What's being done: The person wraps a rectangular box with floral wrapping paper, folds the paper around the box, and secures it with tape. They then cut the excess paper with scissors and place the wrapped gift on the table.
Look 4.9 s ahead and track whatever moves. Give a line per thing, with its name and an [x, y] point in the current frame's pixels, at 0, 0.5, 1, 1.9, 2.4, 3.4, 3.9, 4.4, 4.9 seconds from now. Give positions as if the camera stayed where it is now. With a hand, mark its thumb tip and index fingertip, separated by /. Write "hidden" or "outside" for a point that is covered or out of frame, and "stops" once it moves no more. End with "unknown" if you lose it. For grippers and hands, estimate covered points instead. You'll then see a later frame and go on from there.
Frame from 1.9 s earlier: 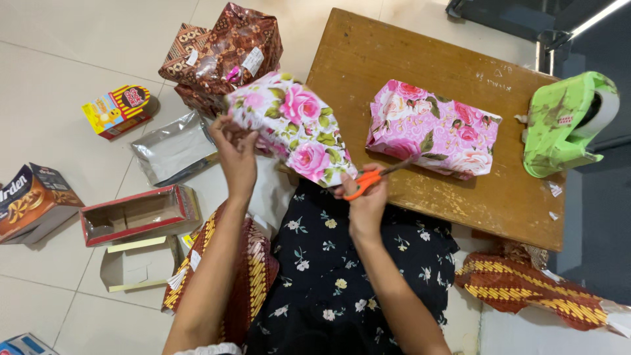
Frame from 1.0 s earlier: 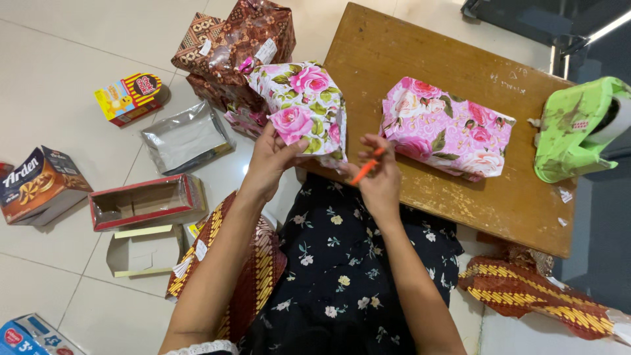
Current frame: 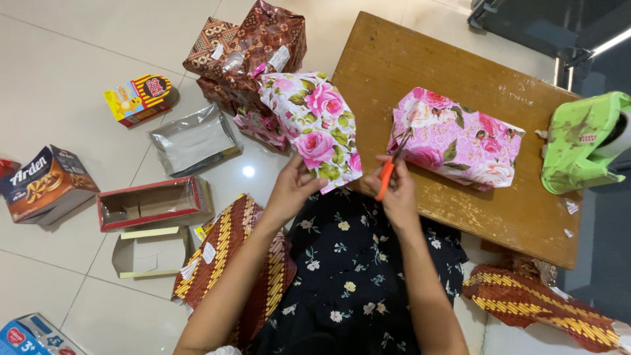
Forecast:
white rose-print wrapping paper sheet: [315, 126] [346, 120] [342, 125] [346, 130] stops
orange-handled scissors: [391, 168] [366, 182] [366, 176] [355, 224] [354, 225] [350, 216] [352, 209] [360, 208] [365, 206]
left hand: [326, 181]/[317, 144] [350, 199]/[352, 178] [346, 183]/[336, 154] [341, 201]/[311, 145] [339, 200]/[338, 162] [339, 206]/[336, 155] [340, 213]/[316, 143] [336, 183]/[339, 168] [342, 192]/[348, 167]
right hand: [368, 181]/[378, 162] [348, 183]/[377, 153] [352, 185]/[373, 152] [345, 239]/[340, 225] [344, 243]/[340, 230] [341, 234]/[337, 227] [344, 228]/[344, 225] [355, 228]/[357, 225] [360, 224]/[353, 206]

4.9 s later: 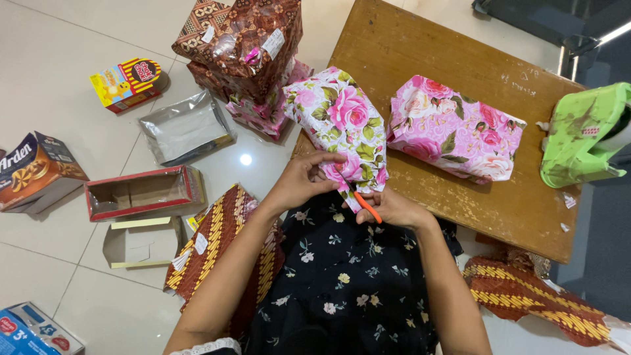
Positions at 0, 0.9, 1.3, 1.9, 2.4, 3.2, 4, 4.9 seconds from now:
white rose-print wrapping paper sheet: [340, 126] [328, 117] [297, 113] [255, 169] stops
orange-handled scissors: [361, 201] [346, 207] [336, 138] [470, 213] [516, 200] [531, 206] stops
small floral paper strip: [345, 193] [251, 167] [265, 177] [370, 195] [419, 188] [417, 191] [421, 190] [417, 197]
left hand: [337, 188]/[344, 161] [248, 170]/[242, 146] [258, 179]/[250, 160] [359, 187]/[361, 182] [416, 180]/[412, 176] [404, 179]/[405, 177] [406, 189]/[402, 181] [409, 188]/[409, 183]
right hand: [356, 219]/[349, 201] [346, 237]/[335, 214] [314, 150]/[332, 108] [452, 226]/[474, 186] [514, 207]/[524, 196] [430, 196]/[429, 190] [438, 214]/[436, 199] [425, 206]/[423, 202]

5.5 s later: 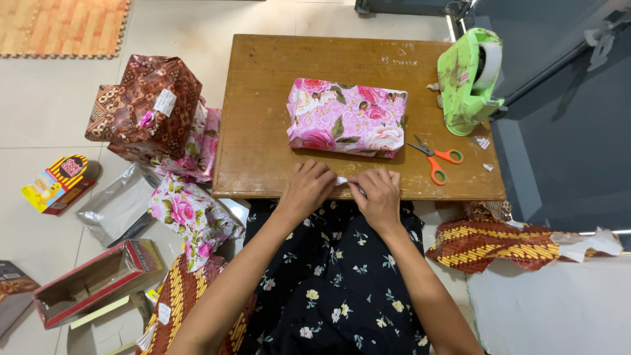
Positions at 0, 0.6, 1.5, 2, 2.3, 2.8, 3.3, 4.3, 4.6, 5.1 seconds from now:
small floral paper strip: [341, 180] [342, 186] [335, 187] [342, 190] [341, 196] [353, 190] [355, 192] [352, 191] stops
left hand: [335, 186]/[334, 177] [322, 192]/[327, 184] [314, 183]/[314, 173] [319, 199]/[325, 189] [321, 204]/[320, 197] [331, 204]/[329, 205] [337, 210]/[332, 208] [339, 200]/[340, 195] [337, 197]/[335, 195] [343, 198]/[340, 193]
right hand: [349, 183]/[352, 180] [359, 192]/[351, 186] [353, 191]/[362, 189] [360, 203]/[358, 192] [361, 204]/[362, 199] [345, 205]/[342, 192] [354, 192]/[347, 191] [349, 200]/[347, 195] [346, 200]/[344, 197] [351, 194]/[349, 189]

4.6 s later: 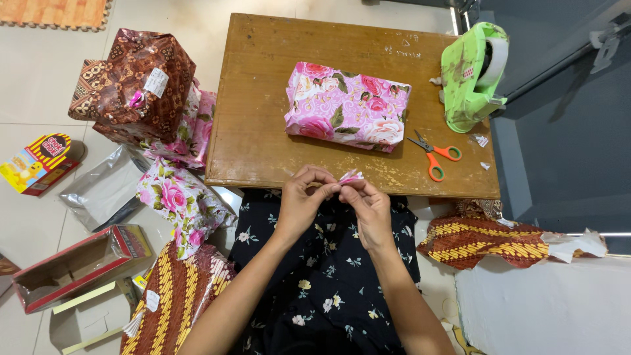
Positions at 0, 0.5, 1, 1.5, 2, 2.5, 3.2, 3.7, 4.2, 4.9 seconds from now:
small floral paper strip: [350, 178] [350, 177] [354, 172] [340, 154] [367, 98] [357, 97] [350, 93] [354, 90] [353, 90] [345, 83]
piece of clear tape: hidden hidden hidden hidden hidden hidden hidden hidden [491, 114] [482, 134]
left hand: [336, 186]/[334, 184] [341, 188]/[339, 183] [340, 183]/[332, 174] [338, 168]/[338, 159] [331, 94]/[324, 68] [336, 106]/[332, 87] [353, 100]/[352, 94] [354, 98]/[354, 91] [348, 93]/[352, 88] [343, 91]/[347, 74]
right hand: [345, 190]/[343, 187] [350, 184]/[349, 179] [349, 184]/[352, 174] [347, 168]/[348, 159] [372, 104]/[376, 101] [357, 104]/[365, 105] [464, 105]/[474, 97] [497, 96]/[497, 99] [494, 117]/[494, 118] [496, 132]/[501, 134]

